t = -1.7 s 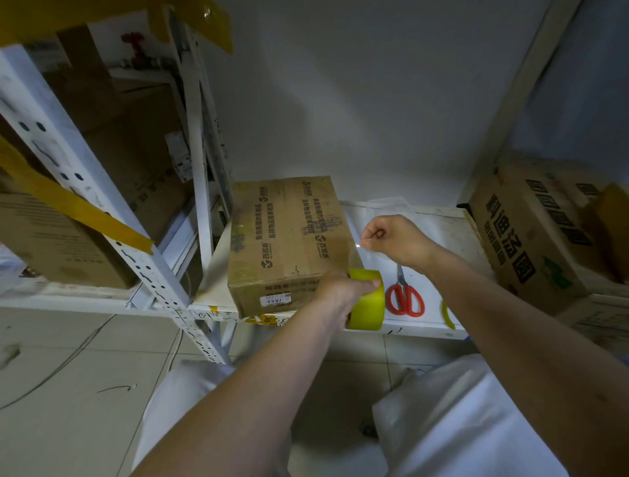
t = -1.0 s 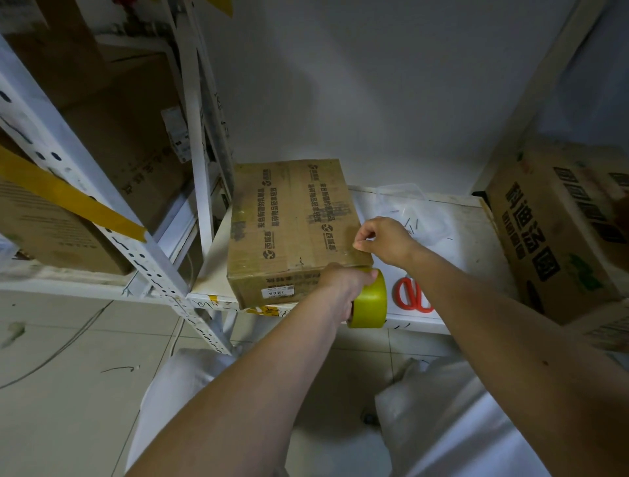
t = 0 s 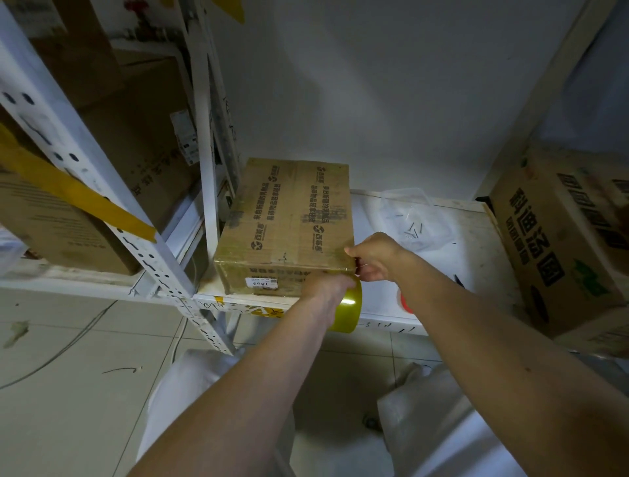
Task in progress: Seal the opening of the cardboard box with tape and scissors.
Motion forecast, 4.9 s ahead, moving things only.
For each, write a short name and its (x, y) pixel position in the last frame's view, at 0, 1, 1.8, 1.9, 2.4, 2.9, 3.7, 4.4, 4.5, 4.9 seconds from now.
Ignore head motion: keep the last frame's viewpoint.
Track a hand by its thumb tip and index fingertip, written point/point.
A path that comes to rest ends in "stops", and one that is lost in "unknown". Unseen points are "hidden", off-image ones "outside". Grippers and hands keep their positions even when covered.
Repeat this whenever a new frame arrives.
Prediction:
yellow tape roll: (346, 307) (342, 306) (334, 339) (332, 337) (331, 326) (330, 325) (327, 324) stops
red-handled scissors: (405, 301) (405, 301) (405, 301) (405, 301) (405, 301) (405, 301) (414, 291) (392, 295) (388, 294) (378, 290)
left hand: (354, 280)/(349, 280) (355, 283)/(345, 280) (347, 297)/(336, 301) (342, 297)/(341, 303) (339, 291)/(334, 292) (337, 290)/(331, 292) (344, 293)/(338, 297) stops
right hand: (341, 252)/(350, 257) (334, 257)/(335, 254) (328, 257)/(336, 253) (325, 267)/(336, 253) (347, 280)/(337, 253) (314, 268)/(335, 253) (415, 311)/(426, 306) (385, 310)/(387, 303) (379, 309)/(381, 303) (370, 300)/(380, 303)

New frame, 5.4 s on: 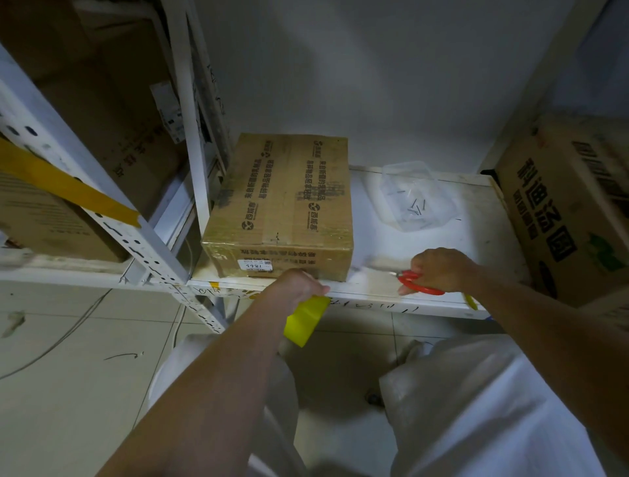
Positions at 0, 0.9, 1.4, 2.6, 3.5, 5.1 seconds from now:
small brown cardboard box: (282, 204) (282, 202) (299, 197) (305, 201) stops
yellow tape roll: (306, 320) (308, 333) (294, 333) (292, 284) (273, 294) (275, 301)
left hand: (332, 288)/(318, 286) (337, 303)/(330, 304) (323, 301)/(314, 303) (297, 282)/(294, 274) (273, 262)/(262, 271) (286, 275)/(273, 278)
right hand: (394, 288)/(423, 280) (333, 262)/(330, 217) (345, 254)/(358, 229) (281, 241)/(285, 243) (254, 227)/(256, 226) (253, 261)/(267, 232)

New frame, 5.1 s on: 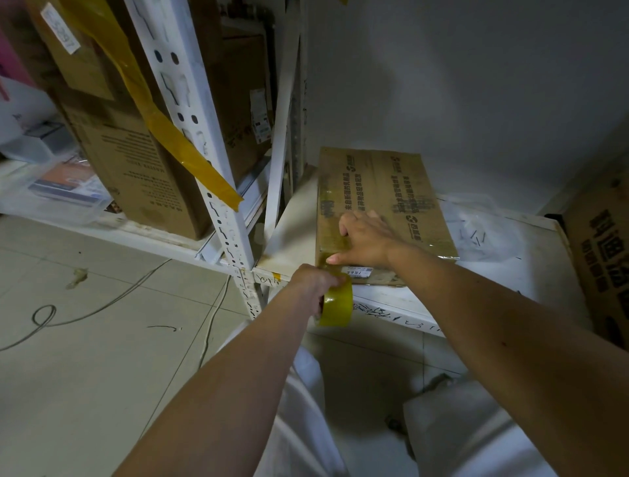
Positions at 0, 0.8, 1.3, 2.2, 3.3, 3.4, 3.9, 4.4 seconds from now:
yellow tape roll: (336, 301) (328, 308) (328, 306) (330, 307) (319, 317) (318, 316) (310, 329) (328, 335)
red-handled scissors: (472, 311) (472, 311) (472, 311) (500, 241) (366, 289) (366, 289) (398, 311) (500, 313)
left hand: (352, 279)/(336, 279) (340, 279)/(335, 276) (335, 279)/(331, 275) (338, 283)/(333, 279) (339, 291)/(334, 289) (338, 291)/(333, 289) (336, 305)/(330, 298) (353, 312)/(348, 303)
right hand: (326, 260)/(341, 236) (343, 264)/(342, 234) (479, 268)/(484, 268) (469, 244)/(481, 260) (352, 288)/(363, 304) (353, 291)/(364, 305) (388, 325)/(402, 318) (477, 315)/(511, 322)

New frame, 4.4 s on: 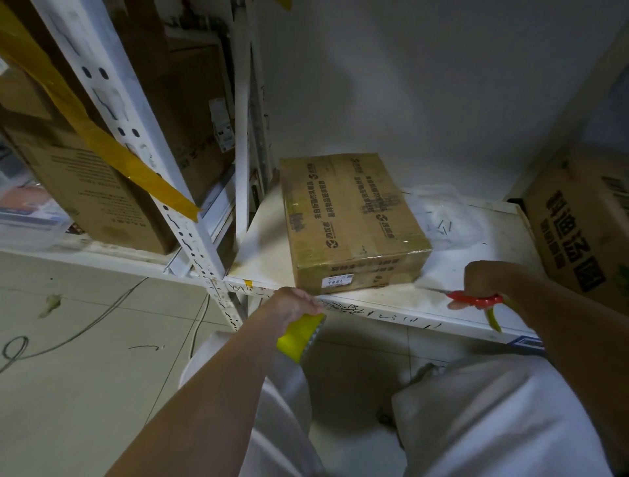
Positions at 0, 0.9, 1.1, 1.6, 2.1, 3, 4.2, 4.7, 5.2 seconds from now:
small brown cardboard box: (349, 220) (349, 220) (349, 220) (349, 217) (331, 217) (342, 224) stops
yellow tape roll: (301, 336) (310, 336) (303, 339) (291, 337) (273, 329) (316, 321) (333, 296) (323, 297) (323, 293)
red-handled scissors: (462, 297) (429, 287) stops
left hand: (324, 311)/(318, 302) (333, 310)/(328, 305) (326, 310)/(316, 299) (315, 307)/(307, 301) (293, 294)/(281, 290) (342, 293)/(333, 287) (347, 287)/(338, 262) (338, 266)/(326, 269) (342, 264)/(328, 266)
right hand: (444, 302)/(476, 305) (318, 266)/(327, 225) (309, 276)/(318, 232) (280, 272)/(317, 239) (304, 296)/(310, 269) (415, 276)/(380, 264) (336, 260)/(341, 264) (337, 232)/(343, 238) (339, 232)/(344, 236)

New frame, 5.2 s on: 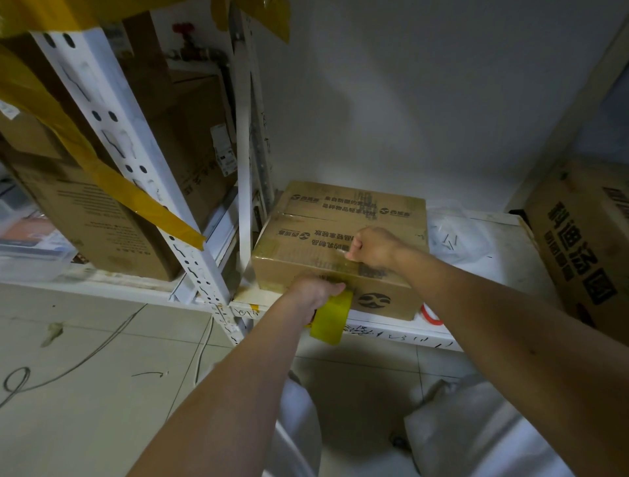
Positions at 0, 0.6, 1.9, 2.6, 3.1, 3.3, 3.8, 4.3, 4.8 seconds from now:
red-handled scissors: (430, 314) (430, 314) (430, 314) (430, 314) (437, 302) (444, 304) (452, 275) (402, 309) (380, 307)
left hand: (349, 286)/(334, 288) (346, 291)/(340, 287) (348, 301)/(343, 299) (348, 290)/(341, 291) (349, 288)/(341, 292) (351, 291)/(343, 295) (354, 299)/(348, 300) stops
right hand: (345, 254)/(350, 257) (339, 250)/(363, 235) (327, 279)/(354, 245) (446, 244)/(443, 246) (425, 299)/(441, 305) (433, 301)/(450, 310) (428, 284)/(428, 283) (381, 308)/(397, 333) (360, 310)/(380, 323)

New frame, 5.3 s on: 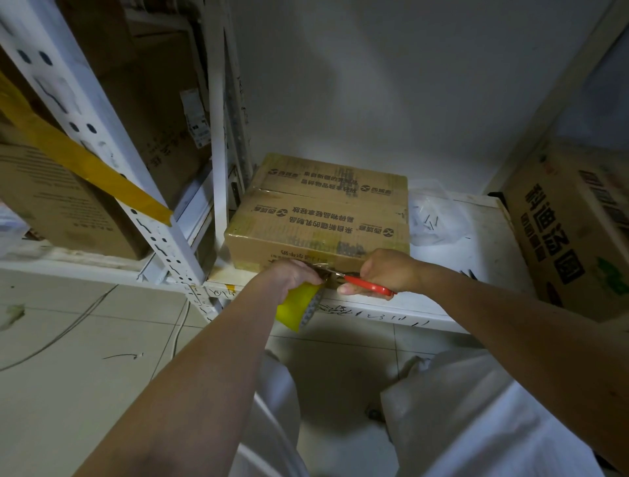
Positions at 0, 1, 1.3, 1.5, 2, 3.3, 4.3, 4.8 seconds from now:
small brown cardboard box: (320, 218) (320, 218) (320, 218) (320, 218) (320, 218) (320, 222) (308, 210) (318, 211)
yellow tape roll: (300, 305) (306, 313) (302, 314) (298, 314) (277, 317) (234, 281) (348, 341) (343, 330)
red-handled scissors: (358, 282) (431, 277) (413, 285) (418, 290) stops
left hand: (325, 285)/(323, 280) (333, 289)/(323, 285) (329, 289)/(322, 287) (324, 290)/(320, 290) (303, 291)/(297, 286) (266, 253)/(253, 249) (385, 315)/(381, 309) (372, 300)/(370, 293)
right hand: (338, 291)/(371, 295) (421, 284)/(443, 285) (415, 277)/(425, 288) (423, 222)/(421, 226) (324, 271)/(326, 226) (366, 269)/(361, 225) (331, 273)/(330, 231) (367, 276)/(350, 245)

